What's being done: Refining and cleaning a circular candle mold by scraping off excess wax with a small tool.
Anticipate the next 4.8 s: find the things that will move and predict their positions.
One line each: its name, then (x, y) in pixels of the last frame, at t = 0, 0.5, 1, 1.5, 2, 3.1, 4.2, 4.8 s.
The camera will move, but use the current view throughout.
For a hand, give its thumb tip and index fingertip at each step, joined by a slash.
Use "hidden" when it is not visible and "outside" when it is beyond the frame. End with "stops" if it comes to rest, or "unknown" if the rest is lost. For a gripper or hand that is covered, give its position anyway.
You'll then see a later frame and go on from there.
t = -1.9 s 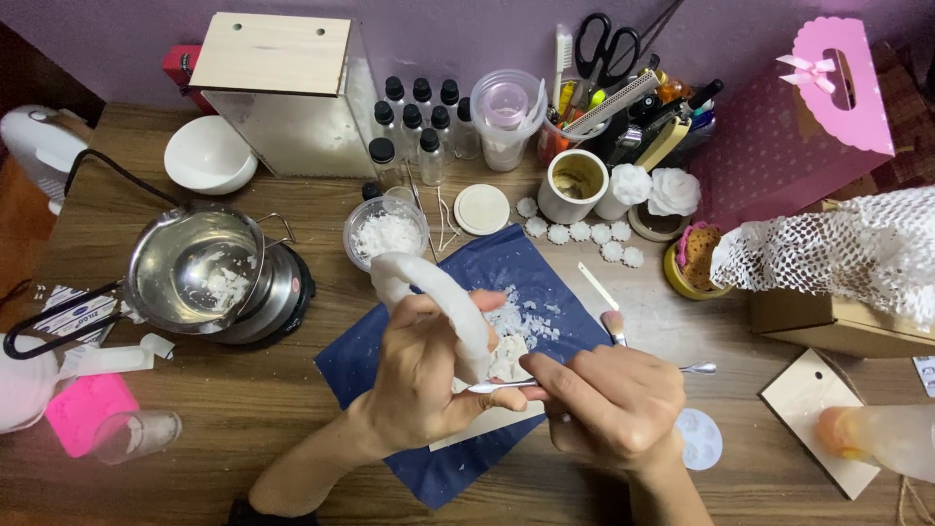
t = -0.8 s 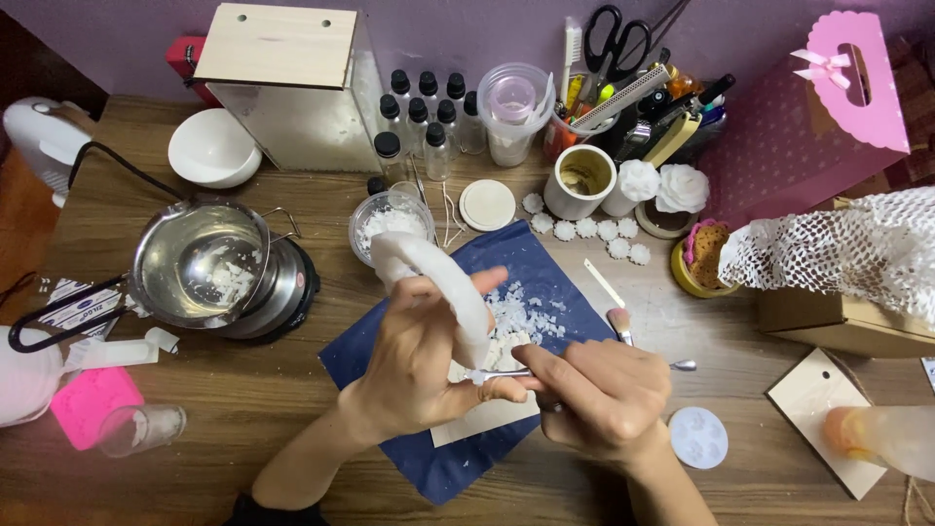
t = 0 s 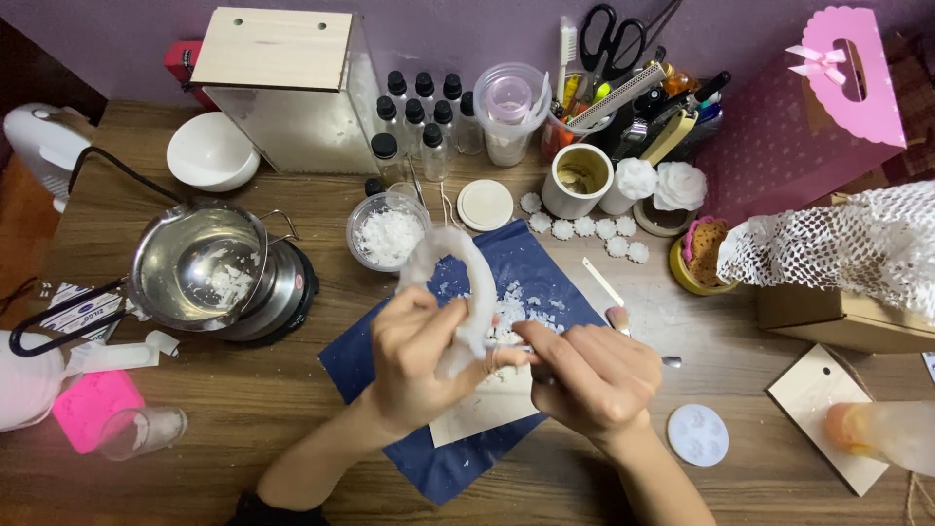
white translucent wax ring: (450, 295) (434, 286) (437, 296) (456, 298) (459, 299) (481, 300) (462, 290) (447, 260)
slim metal scraping spatula: (581, 354) (576, 353) (575, 360) (577, 352) (577, 350) (566, 356) (552, 343) (639, 331)
left hand: (527, 361)/(477, 325) (518, 373)/(477, 327) (522, 382)/(487, 333) (521, 365)/(502, 336) (518, 355)/(493, 331) (526, 388)/(512, 324) (508, 346)/(512, 342) (505, 321)/(484, 269)
right hand: (541, 338)/(521, 327) (544, 351)/(520, 341) (534, 352)/(520, 341) (549, 340)/(521, 337) (541, 341)/(522, 332) (523, 358)/(506, 362) (541, 353)/(502, 340) (561, 315)/(571, 320)

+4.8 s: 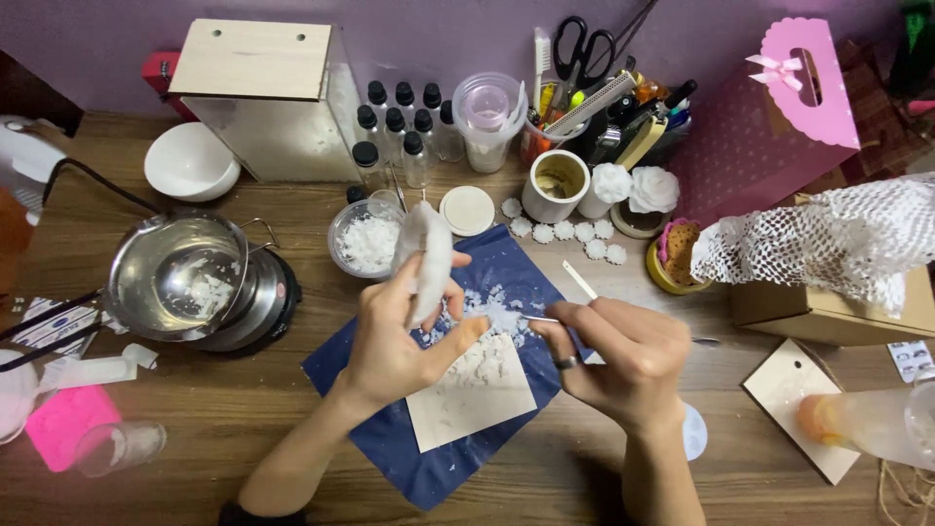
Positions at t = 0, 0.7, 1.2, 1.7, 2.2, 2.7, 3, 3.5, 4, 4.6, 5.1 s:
white translucent wax ring: (428, 264) (429, 264) (446, 288) (437, 276) (455, 288) (456, 299) (460, 306) (456, 295) (458, 286) (450, 297) (452, 289)
slim metal scraping spatula: (614, 329) (628, 339) (614, 338) (610, 327) (592, 349) (540, 362) (532, 359) (527, 330) (528, 350) (530, 338) (540, 348)
left hand: (486, 322)/(465, 272) (444, 308)/(481, 268) (466, 359)/(489, 269) (468, 326)/(468, 237) (492, 371)/(492, 251) (506, 382)/(491, 289) (516, 393)/(488, 321) (492, 337)/(475, 323) (503, 367)/(495, 288) (493, 339)/(457, 341) (498, 361)/(489, 299)
right hand: (539, 315)/(550, 320) (526, 355)/(584, 338) (513, 355)/(582, 355) (525, 333)/(590, 350) (551, 344)/(533, 317) (534, 372)/(489, 361) (517, 362)/(496, 368) (494, 338)/(489, 349) (506, 352)/(490, 357) (496, 338)/(488, 346) (522, 355)/(492, 358)

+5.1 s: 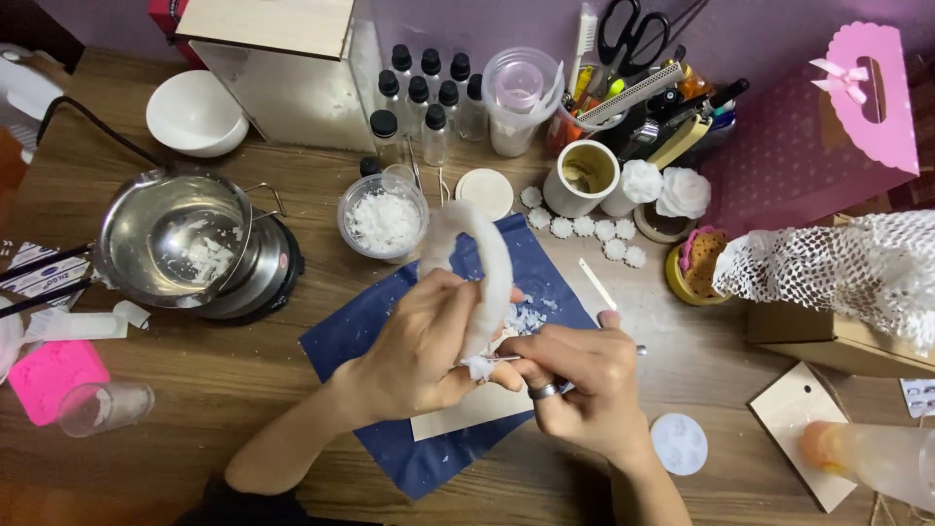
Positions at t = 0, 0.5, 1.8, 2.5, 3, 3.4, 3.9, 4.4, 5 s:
white translucent wax ring: (470, 282) (467, 275) (456, 273) (465, 277) (476, 272) (461, 265) (471, 280) (457, 266) (470, 279)
slim metal scraping spatula: (558, 355) (552, 337) (542, 352) (556, 343) (557, 331) (558, 350) (576, 357) (553, 355) (569, 355)
left hand: (513, 365)/(509, 297) (510, 347)/(508, 297) (525, 380)/(505, 271) (507, 356)/(495, 301) (532, 350)/(516, 280) (534, 373)/(509, 260) (533, 391)/(517, 281) (530, 380)/(495, 253) (527, 382)/(503, 301)
right hand: (538, 361)/(505, 359) (516, 337)/(503, 342) (517, 350)/(504, 365) (514, 344)/(510, 357) (508, 323)/(510, 364) (540, 364)/(520, 366) (545, 353)/(527, 365) (540, 368)/(527, 380) (547, 373)/(523, 369)

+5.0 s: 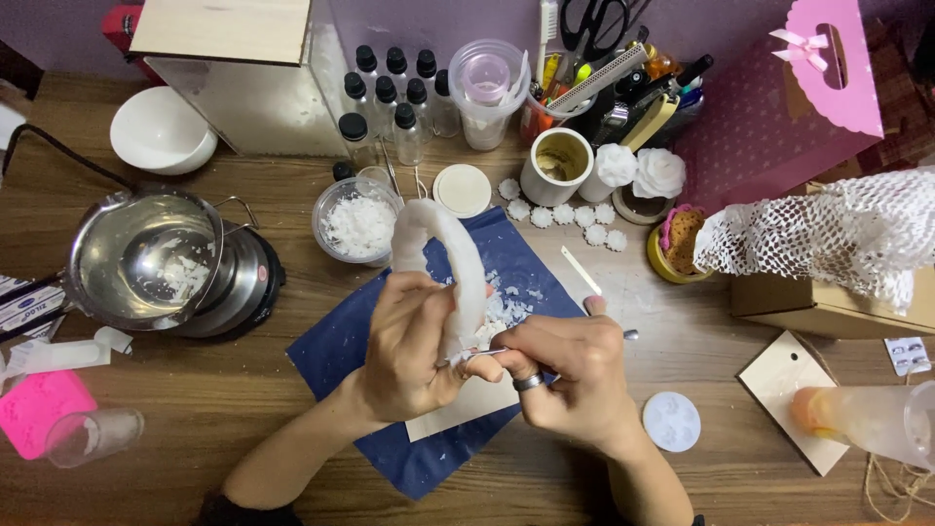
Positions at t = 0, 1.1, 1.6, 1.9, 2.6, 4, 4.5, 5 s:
white translucent wax ring: (443, 278) (447, 269) (423, 271) (421, 275) (416, 284) (456, 257) (459, 296) (415, 300)
slim metal scraping spatula: (548, 345) (559, 338) (550, 349) (547, 347) (526, 335) (584, 344) (574, 363) (547, 370)
left hand: (507, 375)/(479, 296) (498, 375)/(486, 248) (513, 382)/(475, 264) (508, 385)/(452, 300) (471, 334)/(438, 317) (505, 359)/(508, 287) (518, 392)/(459, 345) (518, 408)/(480, 278)
right hand: (528, 365)/(504, 363) (519, 336)/(518, 347) (525, 350)/(520, 372) (522, 351)/(512, 364) (481, 327)/(481, 350) (523, 341)/(525, 342) (531, 375)/(551, 388) (516, 381)/(518, 388)

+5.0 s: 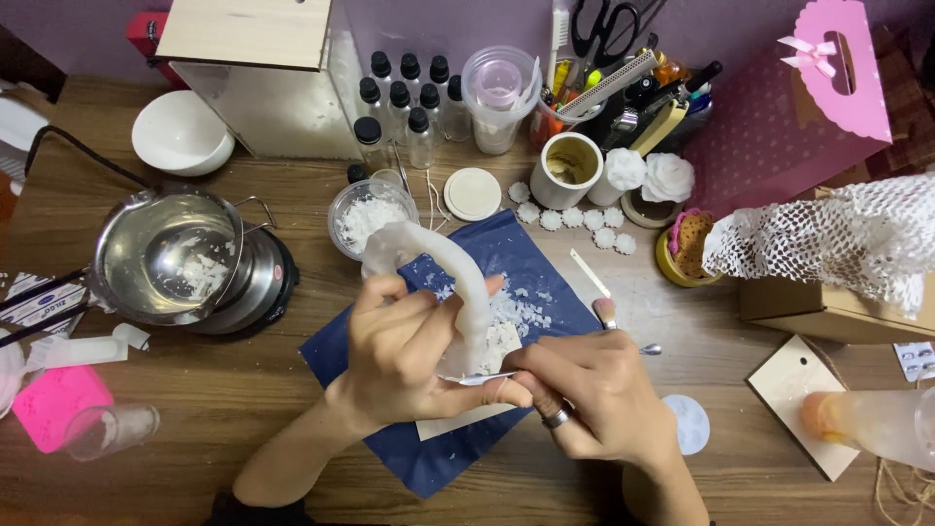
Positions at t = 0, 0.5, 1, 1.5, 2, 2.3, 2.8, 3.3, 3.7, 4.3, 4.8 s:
white translucent wax ring: (431, 295) (428, 312) (424, 310) (438, 291) (461, 297) (445, 290) (437, 289) (444, 282) (447, 275) (434, 276) (440, 284)
slim metal scraping spatula: (558, 365) (550, 370) (538, 362) (545, 372) (549, 363) (553, 359) (549, 354) (536, 340) (604, 333) (594, 371) (510, 418)
left hand: (531, 402)/(494, 275) (490, 410)/(455, 338) (510, 390)/(443, 348) (515, 412)/(451, 339) (522, 401)/(483, 321) (521, 393)/(499, 308) (516, 368)/(464, 328) (498, 339)/(482, 307) (508, 361)/(451, 354) (471, 315)/(449, 313) (484, 324)/(461, 286)
right hand: (528, 376)/(530, 383) (520, 378)/(508, 386) (511, 365)/(495, 368) (517, 379)/(506, 392) (520, 368)/(519, 389) (524, 363)/(529, 387) (532, 357)/(505, 364) (503, 333)/(488, 344) (552, 315)/(536, 304) (514, 400)/(516, 386) (481, 435)/(465, 426)

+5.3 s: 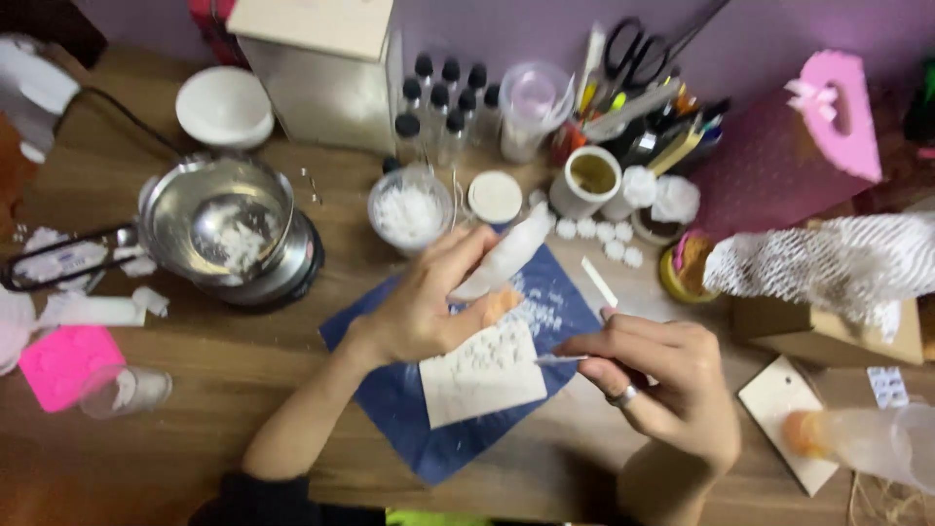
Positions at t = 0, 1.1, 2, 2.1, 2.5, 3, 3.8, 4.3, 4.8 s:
white translucent wax ring: (503, 254) (535, 272) (478, 251) (480, 253) (496, 255) (461, 268) (459, 239) (485, 260) (480, 236)
slim metal scraping spatula: (628, 354) (603, 334) (608, 331) (604, 331) (587, 332) (594, 329) (587, 333) (586, 320) (586, 309)
left hand: (503, 295)/(501, 269) (555, 348)/(547, 310) (560, 347)/(503, 238) (566, 348)/(531, 230) (560, 345)/(541, 261) (550, 346)/(513, 301) (556, 349)/(505, 290) (538, 325)/(542, 313) (539, 304)/(521, 253)
right hand: (581, 364)/(558, 355) (578, 335)/(563, 329) (575, 324)/(553, 314) (585, 316)/(549, 315) (563, 331)/(535, 327) (584, 338)/(537, 320) (586, 338)/(534, 321) (568, 330)/(530, 319) (540, 293)/(525, 302)

